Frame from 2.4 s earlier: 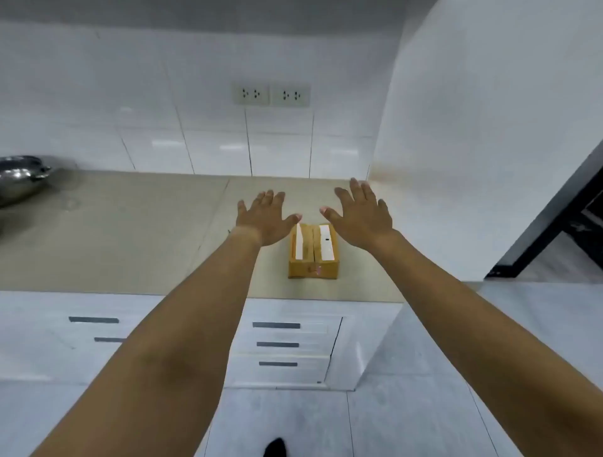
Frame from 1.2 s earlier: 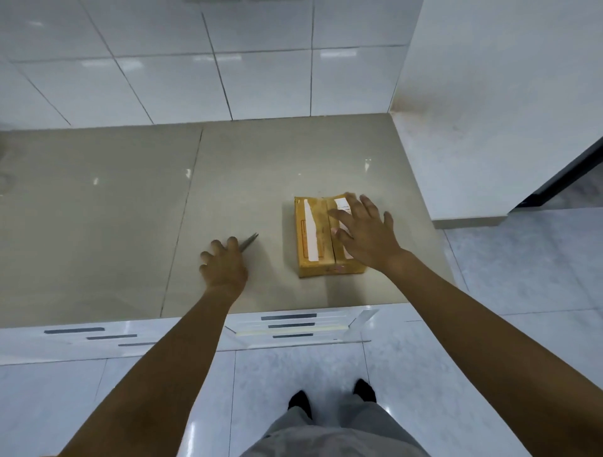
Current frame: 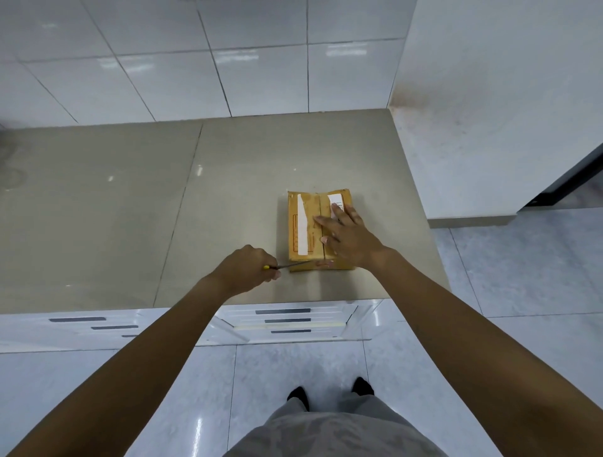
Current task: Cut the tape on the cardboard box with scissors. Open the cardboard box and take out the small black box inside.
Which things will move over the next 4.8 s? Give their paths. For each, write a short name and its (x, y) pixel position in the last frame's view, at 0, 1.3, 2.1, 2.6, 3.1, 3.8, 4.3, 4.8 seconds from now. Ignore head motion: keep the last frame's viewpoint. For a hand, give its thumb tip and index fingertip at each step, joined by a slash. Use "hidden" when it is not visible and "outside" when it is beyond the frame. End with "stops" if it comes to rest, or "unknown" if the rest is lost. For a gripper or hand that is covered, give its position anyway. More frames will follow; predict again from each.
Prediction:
yellow-brown cardboard box: (320, 230) (318, 233) (317, 236) (319, 237) (336, 241) (344, 243) (360, 246) (364, 245)
yellow-handled scissors: (275, 268) (292, 271) (245, 255) (263, 256) stops
strip of clear tape: hidden hidden hidden hidden hidden (359, 221) (422, 180) (429, 193)
left hand: (279, 268)/(271, 277) (294, 270)/(295, 263) (240, 258)/(239, 251) (274, 247)/(270, 225) (336, 259)/(315, 220) (354, 265)/(320, 213) (368, 263)/(350, 223) (378, 273)/(351, 222)
right hand: (322, 235)/(317, 215) (321, 236)/(317, 218) (326, 278)/(321, 245) (328, 270)/(319, 251) (341, 261)/(336, 256) (378, 214)/(362, 217) (439, 189)/(419, 185) (465, 185)/(448, 176)

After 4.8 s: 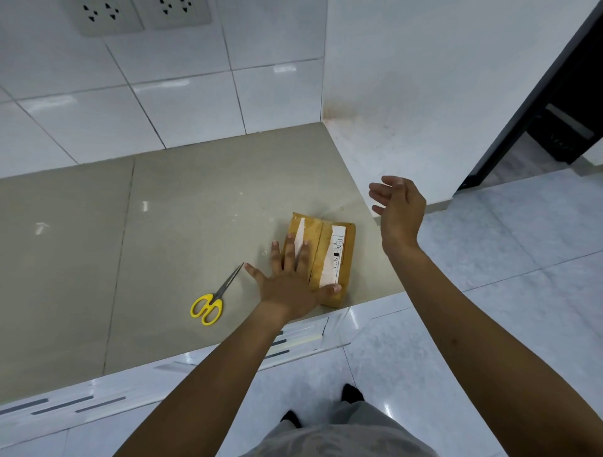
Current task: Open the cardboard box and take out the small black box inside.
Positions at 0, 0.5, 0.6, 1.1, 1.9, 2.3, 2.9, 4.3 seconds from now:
yellow-brown cardboard box: (320, 259) (321, 261) (316, 260) (289, 254) (289, 260) (284, 265) (264, 265) (283, 276)
strip of clear tape: (369, 200) (385, 208) (388, 209) (402, 216) (371, 242) (370, 253) hidden hidden
left hand: (338, 284)/(305, 238) (349, 285)/(317, 236) (337, 294)/(317, 236) (293, 288)/(299, 238) (348, 295)/(350, 248) (328, 296)/(326, 280) (307, 292)/(305, 275) (287, 276)/(280, 236)
right hand: (398, 187)/(382, 182) (434, 188)/(417, 184) (436, 193)/(420, 187) (424, 228)/(414, 220) (419, 245)/(399, 248) (423, 245)/(409, 244) (489, 213)/(467, 212) (331, 264)/(331, 251)

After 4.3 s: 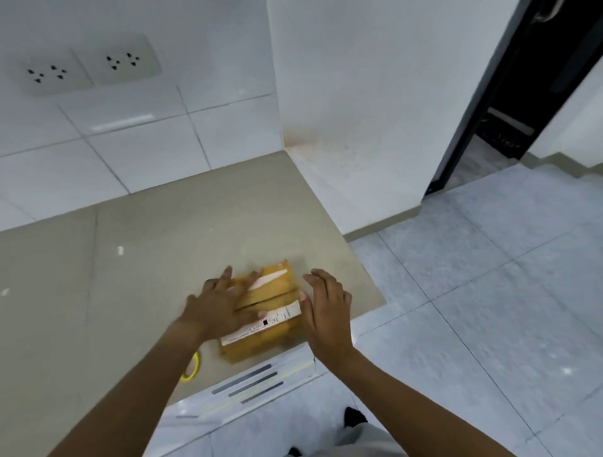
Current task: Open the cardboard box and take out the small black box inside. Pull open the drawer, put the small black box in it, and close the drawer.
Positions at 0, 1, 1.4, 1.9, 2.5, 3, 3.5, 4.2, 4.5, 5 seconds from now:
yellow-brown cardboard box: (260, 309) (277, 302) (274, 303) (280, 303) (279, 291) (266, 256) stops
small black box: hidden hidden hidden (278, 324) (278, 324) (278, 324) (254, 272) (260, 341) stops
left hand: (264, 308)/(254, 269) (228, 330)/(220, 292) (230, 310)/(230, 294) (283, 351)/(235, 294) (281, 338)/(233, 294) (268, 288)/(227, 253) (267, 293)/(229, 252) (237, 402)/(259, 400) (220, 386)/(253, 376) (221, 382)/(254, 366)
right hand: (305, 291)/(305, 277) (324, 289)/(321, 273) (297, 288)/(299, 304) (296, 308)/(293, 305) (267, 271)/(269, 246) (257, 277)/(271, 263) (256, 278)/(273, 259) (261, 342)/(273, 321) (260, 330)/(270, 311) (259, 331)/(270, 310)

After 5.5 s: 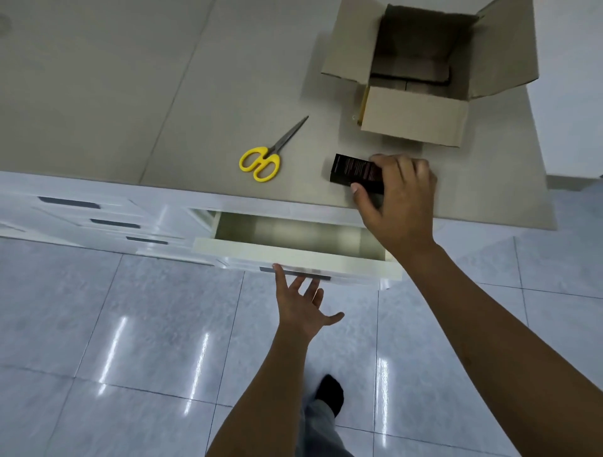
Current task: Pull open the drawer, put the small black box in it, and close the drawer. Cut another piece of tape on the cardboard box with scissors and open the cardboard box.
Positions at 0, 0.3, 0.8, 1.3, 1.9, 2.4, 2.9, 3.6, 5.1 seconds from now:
yellow-brown cardboard box: (421, 66) (421, 66) (421, 66) (421, 66) (421, 66) (421, 66) (421, 66) (429, 47) (402, 47)
small black box: (362, 173) (337, 201) (326, 280) (341, 282) (341, 282) hidden hidden hidden hidden
white drawer: (298, 251) (294, 266) (291, 272) (292, 270) (297, 266) (292, 236) (300, 234) stops
left hand: (282, 260)/(313, 271) (277, 283)/(310, 290) (273, 299)/(307, 304) (273, 301)/(306, 306) (267, 278)/(312, 284) (274, 225)/(318, 236) (290, 209)/(328, 230) (355, 70)/(364, 71) outside
right hand: (359, 182)/(376, 162) (337, 211)/(349, 185) (328, 284)/(327, 275) (323, 265)/(324, 260) (342, 220)/(358, 179) (334, 220)/(355, 179) (369, 181)/(364, 165) (445, 86)/(439, 55) outside

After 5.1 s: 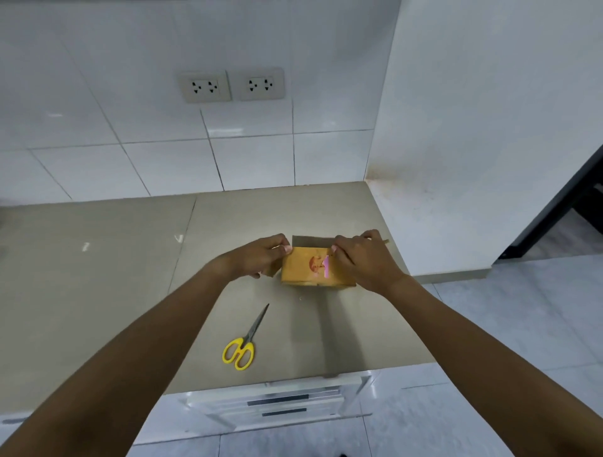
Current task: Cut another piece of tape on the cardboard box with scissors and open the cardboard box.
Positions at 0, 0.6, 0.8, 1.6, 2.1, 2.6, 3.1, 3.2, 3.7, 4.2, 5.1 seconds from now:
yellow-brown cardboard box: (320, 263) (317, 259) (318, 260) (320, 261) (321, 262) (321, 262) (316, 258) (315, 256) (316, 258) (314, 264) (308, 267)
yellow-handled scissors: (247, 340) (247, 339) (245, 333) (262, 262) (278, 254) (298, 247) (248, 309) (249, 325) (242, 319) stops
left hand: (292, 246)/(290, 256) (245, 378)/(238, 357) (243, 348)/(240, 327) (281, 259)/(264, 270) (295, 256)/(280, 263) (311, 262)/(288, 257) (251, 313)/(249, 315) (251, 324)/(251, 327) (299, 258)/(310, 228) (295, 243)/(308, 225) (310, 225)/(317, 220)
right hand: (338, 244)/(341, 252) (340, 236)/(335, 243) (341, 237)/(336, 241) (342, 235)/(334, 238) (342, 234)/(335, 235) (341, 231)/(333, 235) (337, 232)/(342, 237) (341, 232)/(339, 238) (328, 247)/(330, 244) (329, 232)/(330, 233) (324, 245)/(324, 223)

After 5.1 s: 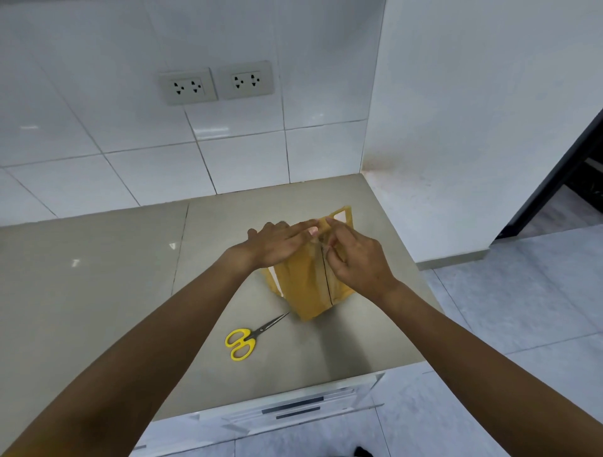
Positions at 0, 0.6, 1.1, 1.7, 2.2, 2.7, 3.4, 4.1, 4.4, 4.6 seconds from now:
yellow-brown cardboard box: (313, 269) (312, 268) (314, 271) (317, 271) (309, 258) (293, 311) (281, 304) (286, 307) stops
strip of clear tape: (324, 266) (325, 263) (331, 261) (345, 307) (360, 310) (387, 279) (446, 228) (444, 258) (442, 258) (438, 262)
left hand: (314, 226)/(319, 220) (328, 240)/(321, 225) (327, 239)/(323, 225) (330, 246)/(325, 229) (309, 226)/(307, 215) (266, 281)/(276, 293) (249, 285)/(258, 296) (256, 286)/(260, 294) stops
right hand: (330, 246)/(328, 223) (341, 248)/(335, 234) (342, 261)/(342, 256) (359, 307)/(352, 303) (389, 317)/(379, 309) (434, 260)/(434, 263) (486, 222)/(490, 224) (452, 266)/(462, 261) (433, 276)/(449, 265) (424, 280)/(444, 263)

